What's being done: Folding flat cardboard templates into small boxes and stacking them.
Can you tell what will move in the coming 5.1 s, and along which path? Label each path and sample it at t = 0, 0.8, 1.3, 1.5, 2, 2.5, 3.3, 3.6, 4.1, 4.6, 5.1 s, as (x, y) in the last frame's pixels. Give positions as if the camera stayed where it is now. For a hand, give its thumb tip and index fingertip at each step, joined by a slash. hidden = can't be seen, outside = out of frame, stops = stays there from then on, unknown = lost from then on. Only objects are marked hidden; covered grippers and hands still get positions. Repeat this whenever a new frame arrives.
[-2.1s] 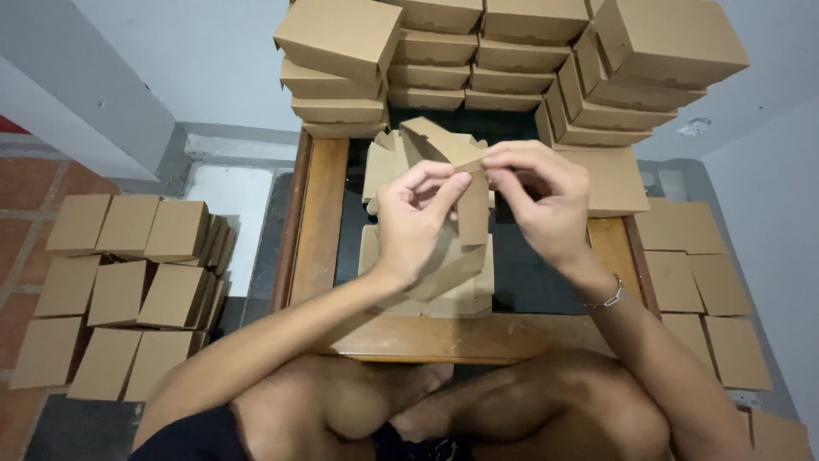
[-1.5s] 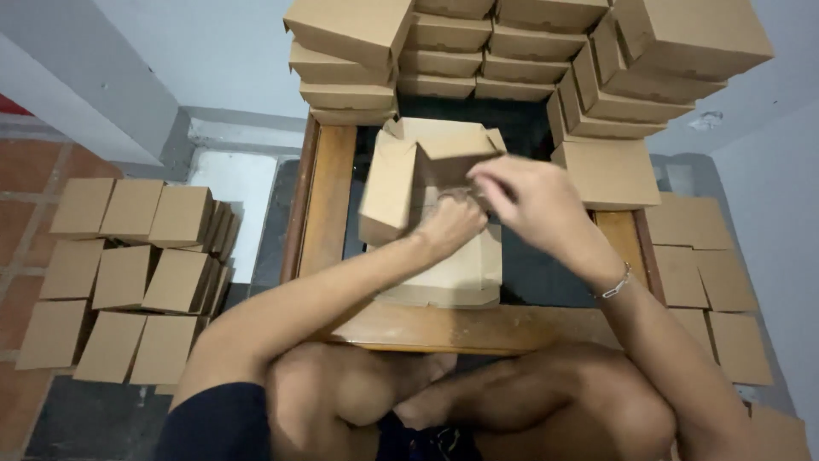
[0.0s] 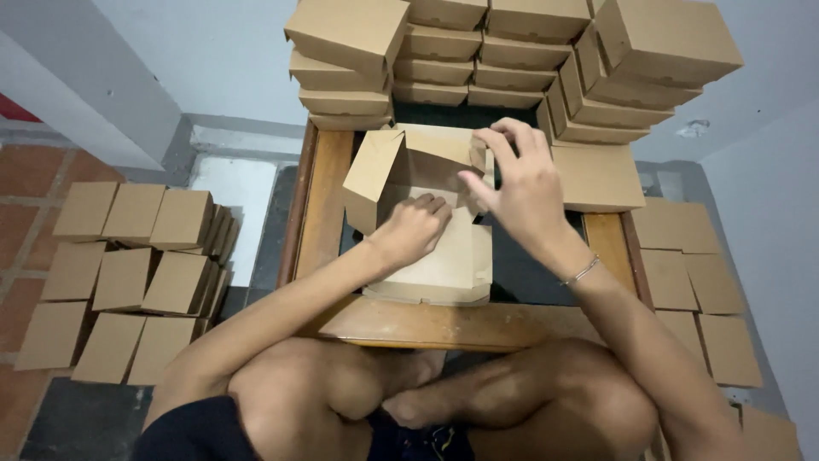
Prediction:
brown cardboard clamshell box: (416, 190) (421, 167) (432, 166) (427, 163) (427, 164) (421, 174) (422, 190) (420, 191) (422, 193) (418, 198) (417, 198)
left hand: (444, 222)/(445, 215) (455, 115)/(467, 132) (472, 109)/(484, 126) (464, 94)/(489, 121) (493, 161)/(494, 152) (470, 166)/(469, 153) (480, 167)/(479, 160) (480, 170)/(477, 162) (485, 175)/(482, 167) (478, 182)/(477, 175) (474, 177)/(471, 168)
right hand: (468, 170)/(480, 135) (505, 146)/(498, 134) (489, 136)/(494, 105) (479, 120)/(478, 111) (486, 142)/(488, 148) (480, 162)/(474, 155) (498, 139)/(491, 147) (494, 146)/(489, 151) (491, 152)/(489, 150) (484, 159)/(480, 158) (478, 159)/(476, 158)

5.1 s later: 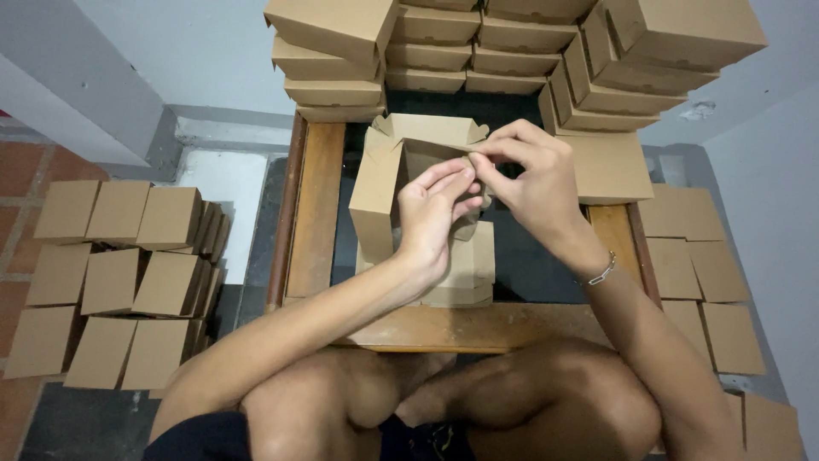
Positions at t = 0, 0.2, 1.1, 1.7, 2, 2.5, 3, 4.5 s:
brown cardboard clamshell box: (409, 195) (409, 194) (406, 183) (414, 173) (413, 174) (422, 178) (420, 175) (412, 174)
left hand: (470, 171)/(467, 160) (466, 172)/(466, 156) (464, 161)/(464, 171) (462, 169)/(463, 187) (476, 161)/(484, 143) (451, 245)/(483, 216) (443, 245)/(461, 233) (441, 228)/(444, 235)
right hand: (475, 152)/(472, 151) (478, 150)/(476, 151) (472, 185)/(469, 171) (467, 191)/(470, 177) (482, 156)/(482, 151) (455, 151)/(452, 153) (462, 159)/(468, 163) (448, 146)/(452, 152)

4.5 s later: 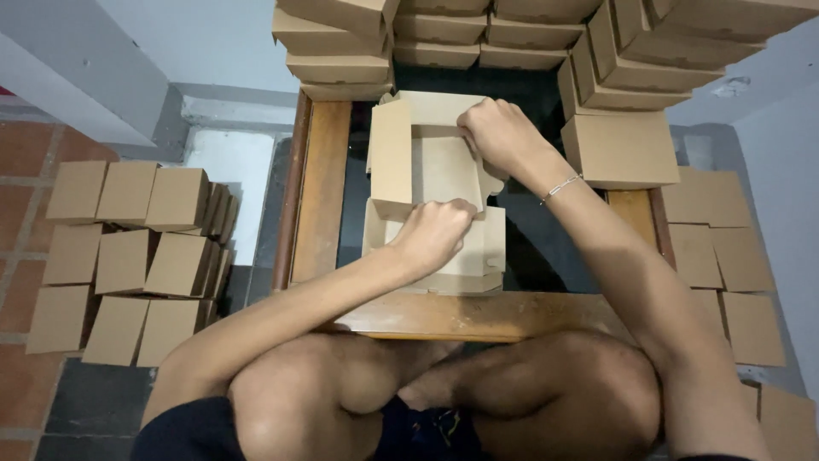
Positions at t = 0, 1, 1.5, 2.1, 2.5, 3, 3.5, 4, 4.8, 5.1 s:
brown cardboard clamshell box: (427, 161) (436, 168) (478, 137) (519, 85) (558, 53) (527, 136) (528, 161) (518, 168) (497, 177) (500, 178)
left hand: (457, 219)/(460, 226) (483, 234)/(477, 196) (453, 246)/(476, 151) (470, 127)/outside (556, 105)/outside (559, 197)/(537, 67) (532, 198)/(519, 89) (520, 210)/(511, 134) (454, 119)/(461, 117) (458, 126)/(461, 120)
right hand: (466, 130)/(469, 137) (487, 142)/(485, 119) (528, 89)/(521, 79) outside/(562, 21) (617, 109)/outside (567, 214)/(538, 71) (581, 227)/(531, 92) (579, 216)/(538, 87) (538, 258)/(502, 119) (555, 247)/(505, 117)

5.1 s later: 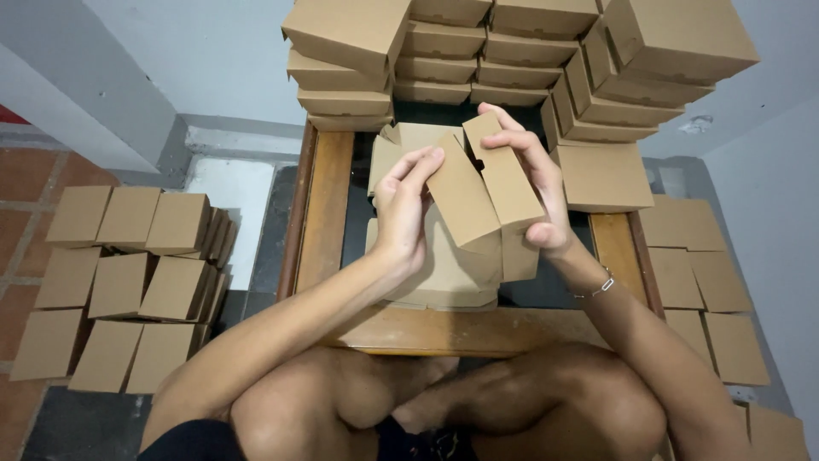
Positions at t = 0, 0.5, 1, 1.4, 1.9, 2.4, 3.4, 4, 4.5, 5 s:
brown cardboard clamshell box: (484, 195) (487, 194) (469, 135) (473, 152) (443, 179) (446, 176) (441, 176) (494, 176) (623, 176) (614, 167)
left hand: (447, 150)/(449, 146) (449, 150)/(445, 140) (465, 174)/(399, 114) (459, 183)/(423, 125) (440, 231)/(433, 183) (431, 213)/(393, 125) (436, 218)/(412, 134) (496, 222)/(455, 114) (636, 200)/(579, 146) (590, 179)/(565, 135)
right hand: (532, 251)/(487, 142) (543, 222)/(476, 138) (478, 184)/(543, 87) (481, 177)/(524, 112) (456, 214)/(456, 171) (411, 207)/(398, 172) (412, 152)/(420, 151) (501, 216)/(560, 159) (657, 195)/(704, 170) (664, 195)/(734, 174)

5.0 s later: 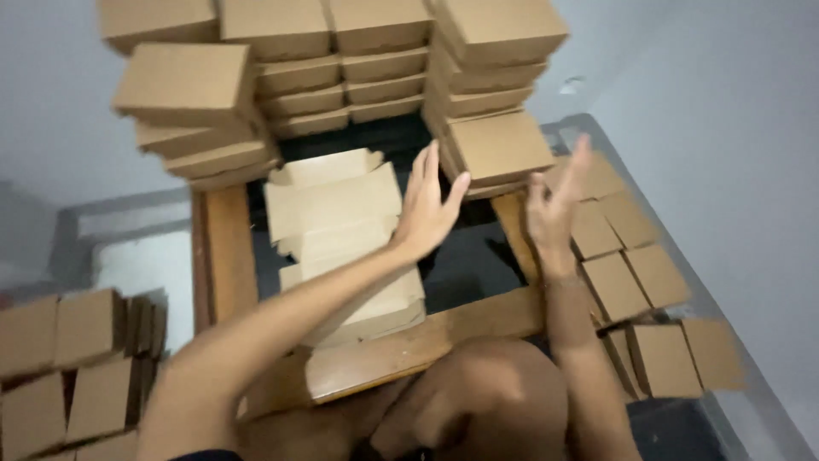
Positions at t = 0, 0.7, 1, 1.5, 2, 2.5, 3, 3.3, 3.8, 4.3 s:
flat die-cut cardboard template: (346, 243) (369, 252) (364, 253) (358, 254) (356, 254) (356, 255) (358, 261) stops
left hand: (466, 174)/(434, 139) (377, 197)/(345, 169) (368, 191)/(344, 167) (330, 192)/(329, 165) (329, 193)/(325, 173) (302, 203)/(308, 203) (320, 221)/(322, 213) (321, 236)/(306, 205) (370, 254)/(319, 202) (360, 255)/(340, 198)
right hand: (537, 168)/(584, 135) (355, 173)/(350, 161) (357, 167)/(351, 159) (345, 185)/(341, 160) (350, 185)/(340, 162) (361, 185)/(357, 188) (367, 217)/(370, 215) (345, 222)/(342, 212) (323, 234)/(323, 227) (353, 230)/(363, 225)

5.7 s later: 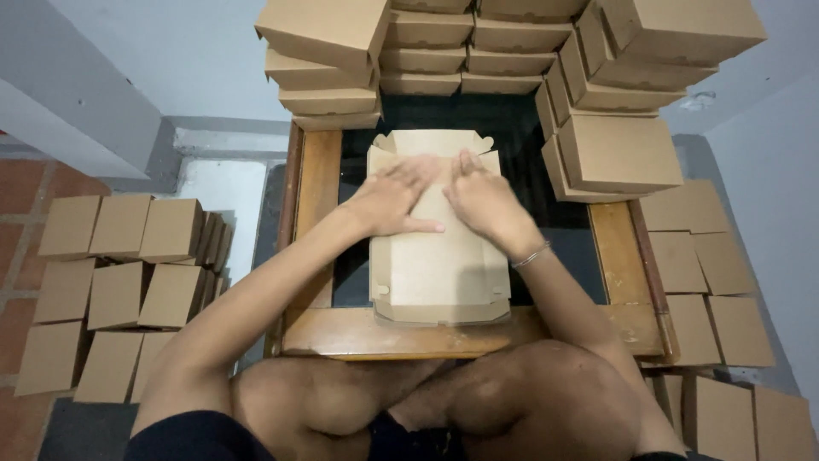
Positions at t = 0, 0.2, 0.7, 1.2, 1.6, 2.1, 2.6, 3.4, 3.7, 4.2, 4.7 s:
flat die-cut cardboard template: (438, 229) (439, 228) (437, 228) (436, 228) (435, 228) (437, 216) (438, 212) (440, 213) (444, 198) (448, 173) (439, 195)
left hand: (449, 235)/(437, 168) (443, 223)/(409, 149) (442, 224)/(416, 156) (453, 232)/(436, 170) (427, 182)/(415, 150) (421, 157)/(421, 151) (417, 156)/(420, 142) (423, 170)/(437, 154) (417, 142)/(459, 141) (430, 129)/(451, 122) (423, 135)/(441, 128)
right hand: (446, 190)/(453, 163) (442, 196)/(427, 170) (437, 184)/(444, 176) (454, 190)/(451, 171) (454, 197)/(464, 172) (395, 236)/(400, 187) (414, 243)/(404, 201) (421, 262)/(409, 224) (542, 191)/(517, 171) (579, 140)/(545, 138) (447, 227)/(441, 187)

